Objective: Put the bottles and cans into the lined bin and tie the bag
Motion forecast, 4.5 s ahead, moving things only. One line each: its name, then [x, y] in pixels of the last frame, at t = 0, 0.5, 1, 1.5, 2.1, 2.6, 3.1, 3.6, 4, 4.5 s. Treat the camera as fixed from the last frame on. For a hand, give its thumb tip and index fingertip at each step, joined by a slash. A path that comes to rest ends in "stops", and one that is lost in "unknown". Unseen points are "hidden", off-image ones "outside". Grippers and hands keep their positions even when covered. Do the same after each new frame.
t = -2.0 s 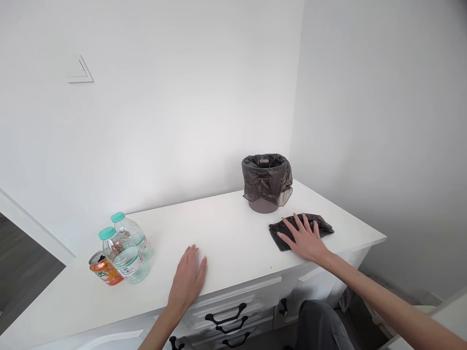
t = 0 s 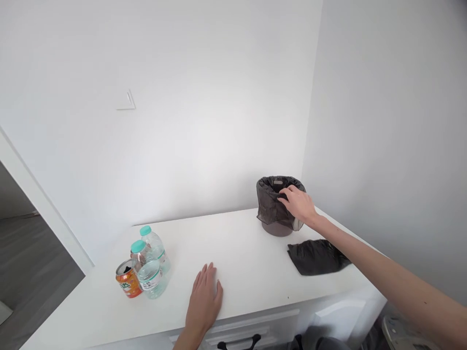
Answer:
small bin with black liner: [279, 206] [252, 227] [241, 232] stops
clear bottle with teal cap: [147, 270] [147, 270] [147, 270] [150, 274] [228, 200] [234, 219] [228, 224] stops
clear bottle with teal cap: [155, 249] [155, 249] [155, 249] [155, 249] [155, 249] [155, 249] [155, 249] [167, 231] [242, 201] hidden
left hand: [218, 281]/[218, 268] [191, 279]/[196, 267] [151, 232]/[132, 222] [144, 259]/[150, 245] [228, 181]/[228, 175] [235, 212]/[234, 211] [176, 209]/[168, 202] [167, 215]/[167, 208] [231, 184]/[229, 183] [179, 210]/[176, 206]
right hand: [281, 195]/[280, 192] [258, 219]/[258, 218] [291, 237]/[288, 239] [290, 254]/[287, 259] stops

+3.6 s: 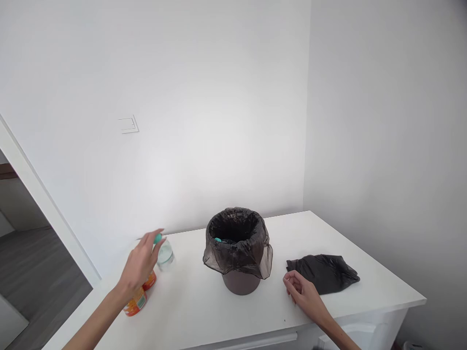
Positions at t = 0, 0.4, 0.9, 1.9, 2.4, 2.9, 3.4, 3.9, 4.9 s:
clear bottle with teal cap: [164, 253] [231, 226] hidden hidden hidden [233, 247] [233, 247] [233, 247] hidden
orange soda can: [134, 301] [134, 301] [134, 301] [134, 301] [134, 301] [134, 301] [134, 301] [134, 301] [143, 296]
orange soda can: [148, 280] [148, 280] [148, 280] [169, 254] [195, 228] hidden hidden hidden hidden
left hand: [164, 238]/[165, 229] [219, 211]/[219, 207] [175, 231]/[174, 226] [169, 256]/[159, 242] [200, 235]/[193, 227] [204, 238]/[205, 230] [204, 245]/[204, 235] [206, 246]/[205, 236] [146, 274]/[142, 281]

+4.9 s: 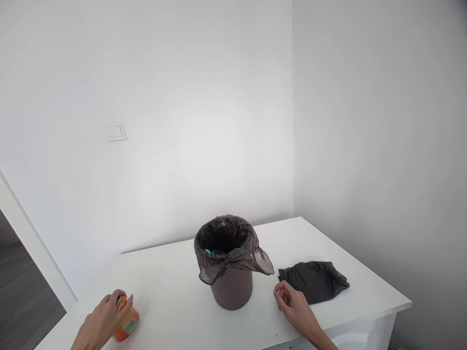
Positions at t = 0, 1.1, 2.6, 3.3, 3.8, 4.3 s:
orange soda can: [125, 320] [238, 245] [238, 245] [238, 245] hidden hidden
left hand: [129, 293]/[124, 301] [190, 317]/[183, 295] [189, 317]/[185, 296] [163, 319]/[163, 300] [133, 341]/[141, 318] [202, 319]/[199, 297]
right hand: [274, 293]/[276, 298] [275, 294]/[276, 298] [276, 294]/[277, 298] [277, 292]/[278, 296] [288, 293]/[288, 300] [292, 297]/[293, 303]

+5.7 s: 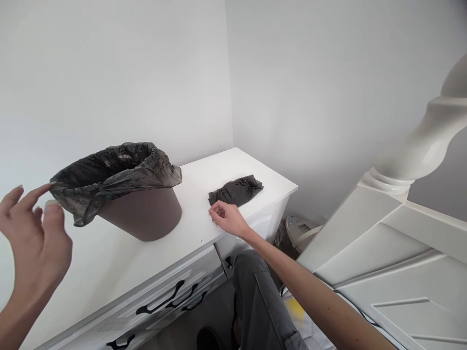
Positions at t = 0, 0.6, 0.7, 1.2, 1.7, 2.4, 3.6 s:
left hand: [64, 208]/[42, 182] [109, 189]/[100, 194] [112, 188]/[102, 195] stops

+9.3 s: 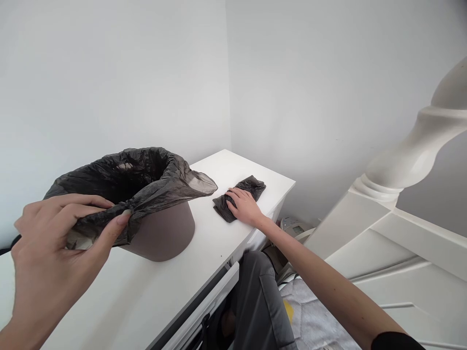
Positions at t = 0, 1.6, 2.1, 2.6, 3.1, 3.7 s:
right hand: [228, 201]/[224, 194] [241, 202]/[233, 198] [240, 203]/[232, 197] [240, 203]/[231, 197] [238, 204]/[231, 197] [240, 204]/[236, 196]

